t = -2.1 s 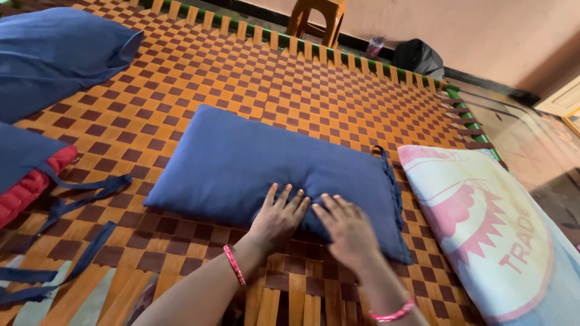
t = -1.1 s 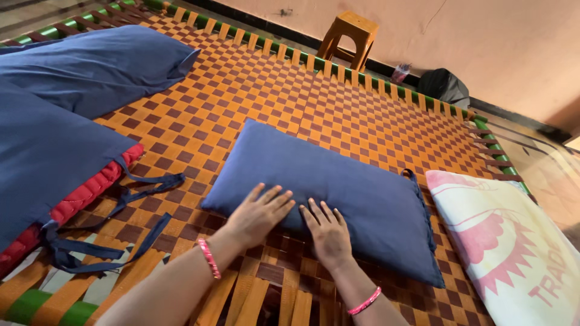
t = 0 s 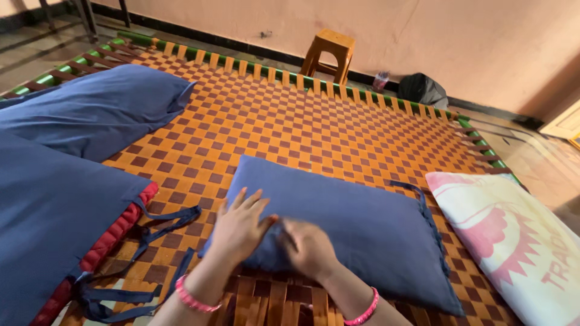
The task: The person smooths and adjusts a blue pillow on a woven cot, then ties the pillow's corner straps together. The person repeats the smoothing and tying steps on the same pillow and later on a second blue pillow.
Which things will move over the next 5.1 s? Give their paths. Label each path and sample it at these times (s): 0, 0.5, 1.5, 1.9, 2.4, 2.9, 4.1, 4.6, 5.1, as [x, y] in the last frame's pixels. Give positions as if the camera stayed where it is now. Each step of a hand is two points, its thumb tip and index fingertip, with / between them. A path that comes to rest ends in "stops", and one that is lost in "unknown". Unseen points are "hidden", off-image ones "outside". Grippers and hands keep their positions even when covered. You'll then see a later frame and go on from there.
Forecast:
left hand: [275, 220]/[263, 198] [288, 231]/[271, 200] [289, 231]/[263, 202] [284, 228]/[262, 202] [281, 226]/[263, 198] [277, 217]/[255, 193] [325, 191]/[309, 174] [295, 166]/[274, 164] [320, 190]/[305, 166]
right hand: [278, 243]/[276, 219] [359, 243]/[372, 218] [347, 206]/[357, 192] [373, 204]/[370, 194] [375, 244]/[387, 219] [388, 233]/[399, 213] stops

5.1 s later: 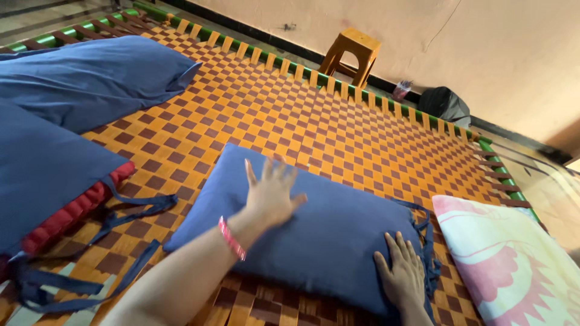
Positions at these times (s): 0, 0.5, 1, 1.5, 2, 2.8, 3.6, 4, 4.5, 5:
left hand: [303, 199]/[292, 170] [249, 221]/[231, 189] [353, 267]/[353, 239] [352, 268]/[353, 240] [383, 313]/[371, 323] [373, 297]/[357, 295] [335, 266]/[322, 262] [331, 276]/[319, 281] [298, 248]/[279, 252] [291, 244]/[275, 255]
right hand: [376, 254]/[390, 233] [392, 256]/[405, 238] [345, 275]/[351, 247] [433, 259]/[433, 258] [393, 285]/[395, 309] [381, 281]/[389, 302] [364, 272]/[367, 290] [337, 272]/[340, 279] [335, 265]/[337, 276] [303, 260]/[307, 273]

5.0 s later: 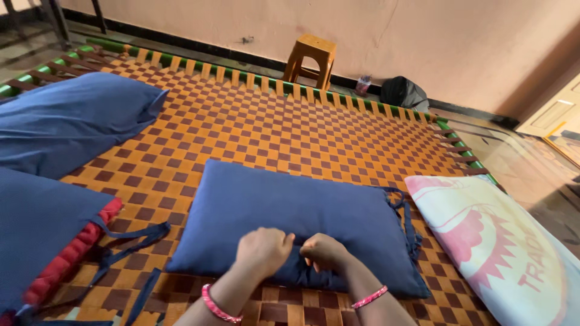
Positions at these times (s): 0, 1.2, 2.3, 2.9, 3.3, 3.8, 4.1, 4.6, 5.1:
left hand: [291, 236]/[278, 249] [220, 209]/[215, 227] [232, 180]/[226, 192] [234, 164]/[230, 175] [238, 151]/[236, 162] [243, 147]/[238, 158] [246, 160]/[242, 164] [251, 151]/[248, 161] [265, 172]/[264, 173]
right hand: [303, 251]/[308, 262] [256, 245]/[268, 255] [235, 190]/[244, 198] [244, 165]/[253, 176] [246, 179]/[248, 180] [247, 163]/[252, 171] [251, 168]/[257, 171] [269, 167]/[272, 174] [287, 158]/[287, 165]

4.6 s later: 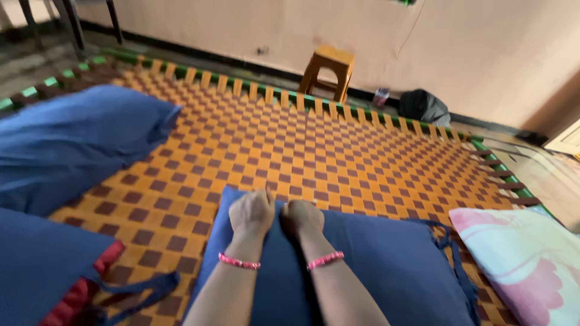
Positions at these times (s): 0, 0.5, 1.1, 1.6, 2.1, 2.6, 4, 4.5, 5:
left hand: [268, 189]/[264, 201] [283, 210]/[281, 210] [328, 223]/[323, 232] [315, 224]/[311, 228] [330, 275]/[325, 287] [342, 283]/[330, 288] [429, 301]/[413, 304] [426, 291]/[419, 298] [378, 240]/[372, 241]
right hand: [287, 205]/[291, 212] [310, 195]/[309, 203] [321, 207]/[322, 215] [324, 228]/[328, 237] [340, 230]/[345, 241] [343, 275]/[348, 276] [417, 294]/[424, 308] [404, 267]/[410, 279] [398, 256]/[400, 265]

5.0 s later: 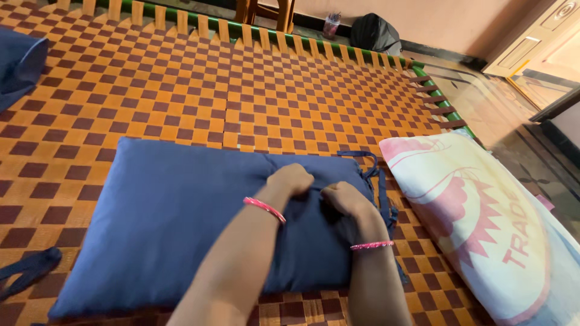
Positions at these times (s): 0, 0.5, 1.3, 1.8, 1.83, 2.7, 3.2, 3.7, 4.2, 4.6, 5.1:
blue pillow with tie straps: [234, 222] [234, 222] [234, 222] [234, 222] [234, 222] [234, 222] [234, 222] [234, 222] [234, 222] [234, 222] [246, 216]
left hand: [306, 177]/[301, 179] [328, 155]/[318, 159] [338, 166]/[334, 163] [323, 185]/[322, 183] [326, 183]/[322, 184] [358, 218]/[347, 228] [369, 238]/[357, 240] [336, 267]/[325, 268] [259, 279]/[262, 263] [227, 317]/[229, 266] [151, 261]/[179, 222]
right hand: [322, 191]/[325, 199] [306, 163]/[297, 162] [323, 167]/[325, 168] [358, 148]/[356, 163] [363, 148]/[361, 162] [372, 163]/[372, 179] [355, 205]/[358, 217] [356, 237]/[363, 257] [364, 240]/[362, 259] [336, 274]/[349, 249] [375, 250]/[351, 225]

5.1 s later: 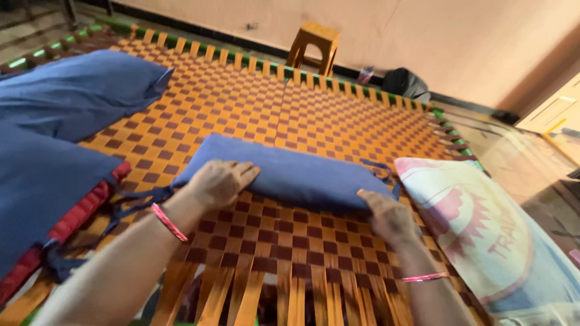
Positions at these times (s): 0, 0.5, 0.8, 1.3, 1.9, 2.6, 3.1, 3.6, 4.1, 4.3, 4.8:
blue pillow with tie straps: [292, 175] [311, 190] [304, 181] [293, 195] [292, 192] [292, 192] [292, 192] [292, 192] [292, 192] [292, 192] [310, 188]
left hand: [239, 185]/[257, 165] [253, 123]/[235, 102] [208, 134]/[192, 132] [215, 189]/[193, 184] [282, 186]/[267, 163] [279, 188]/[266, 163] [281, 185]/[267, 164] [277, 186]/[265, 167] [230, 188]/[204, 170] [225, 192]/[192, 174] [212, 177]/[204, 168]
right hand: [375, 210]/[359, 191] [410, 162]/[419, 157] [437, 160]/[447, 157] [392, 216]/[404, 212] [284, 198]/[295, 176] [280, 186]/[286, 163] [344, 168]/[351, 165] [283, 223]/[287, 191] [386, 227]/[402, 215] [315, 241]/[326, 208] [320, 199]/[325, 172]

